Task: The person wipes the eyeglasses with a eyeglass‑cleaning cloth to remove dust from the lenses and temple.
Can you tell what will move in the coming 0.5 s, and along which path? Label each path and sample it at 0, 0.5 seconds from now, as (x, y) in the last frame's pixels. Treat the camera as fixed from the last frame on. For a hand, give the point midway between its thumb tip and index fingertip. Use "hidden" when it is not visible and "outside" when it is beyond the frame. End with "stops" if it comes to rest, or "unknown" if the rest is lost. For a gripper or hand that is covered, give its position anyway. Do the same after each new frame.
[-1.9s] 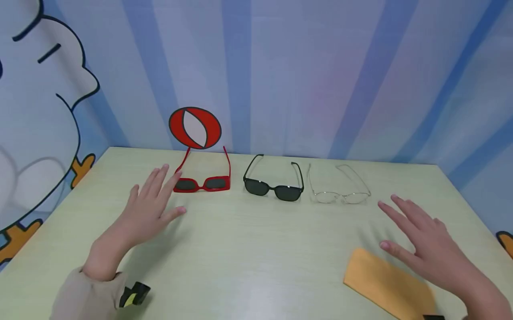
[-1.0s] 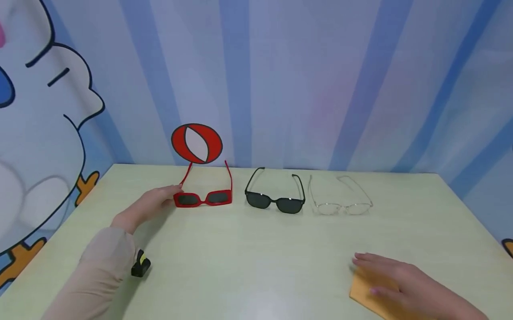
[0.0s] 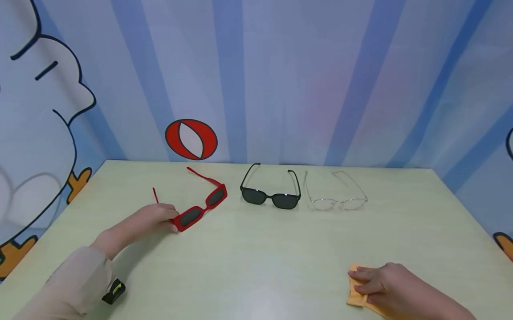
red-framed sunglasses: (203, 209) (200, 198)
left hand: (182, 225) (189, 217)
right hand: (347, 285) (341, 265)

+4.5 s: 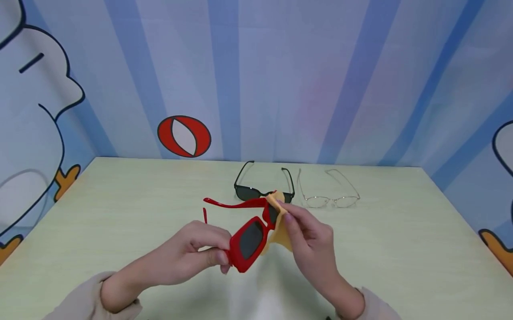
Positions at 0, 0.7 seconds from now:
left hand: (236, 254) (234, 241)
right hand: (277, 208) (280, 219)

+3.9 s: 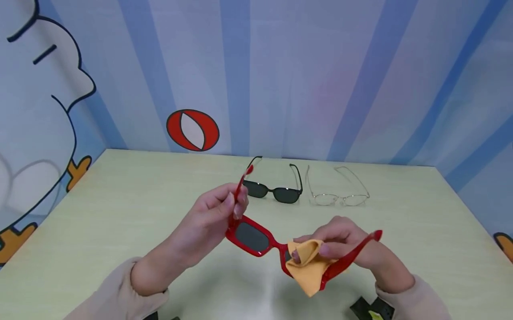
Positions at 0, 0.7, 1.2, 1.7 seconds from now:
red-framed sunglasses: (277, 245) (271, 246) (269, 244) (261, 245)
left hand: (246, 196) (240, 197) (239, 197) (233, 190)
right hand: (302, 241) (299, 246) (309, 237) (314, 251)

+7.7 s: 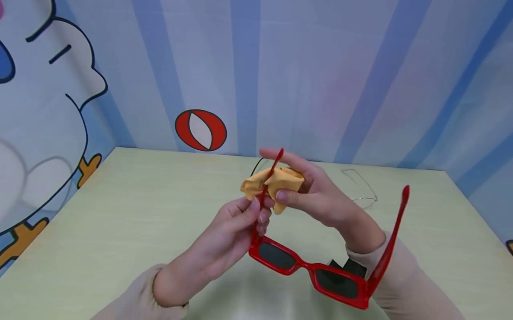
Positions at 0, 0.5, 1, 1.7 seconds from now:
red-framed sunglasses: (305, 266) (309, 272) (304, 276) (225, 182)
orange cleaning cloth: (273, 185) (285, 181) (303, 165) (334, 184)
left hand: (267, 194) (272, 202) (271, 207) (213, 178)
right hand: (267, 171) (268, 171) (289, 158) (324, 168)

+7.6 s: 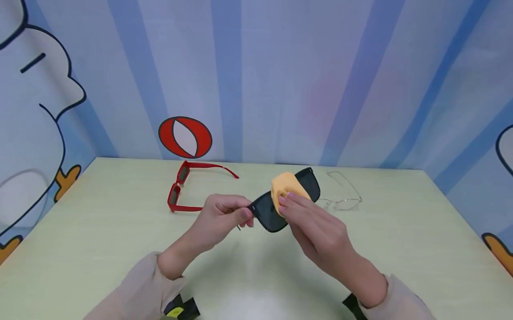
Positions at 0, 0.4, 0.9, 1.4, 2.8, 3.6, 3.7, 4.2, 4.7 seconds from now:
black sunglasses: (285, 194) (283, 188) (278, 197) (275, 194) (279, 206) (276, 205) (277, 206) (281, 205) (286, 209)
orange cleaning cloth: (288, 191) (267, 202) (283, 195) (328, 183) (299, 190) (305, 200) (307, 199) (301, 203) (304, 212)
left hand: (256, 207) (252, 203) (249, 209) (244, 207) (248, 215) (243, 212) (244, 214) (248, 212) (248, 216)
right hand: (280, 211) (264, 225) (279, 216) (320, 178) (298, 201) (304, 215) (306, 212) (293, 216) (297, 211)

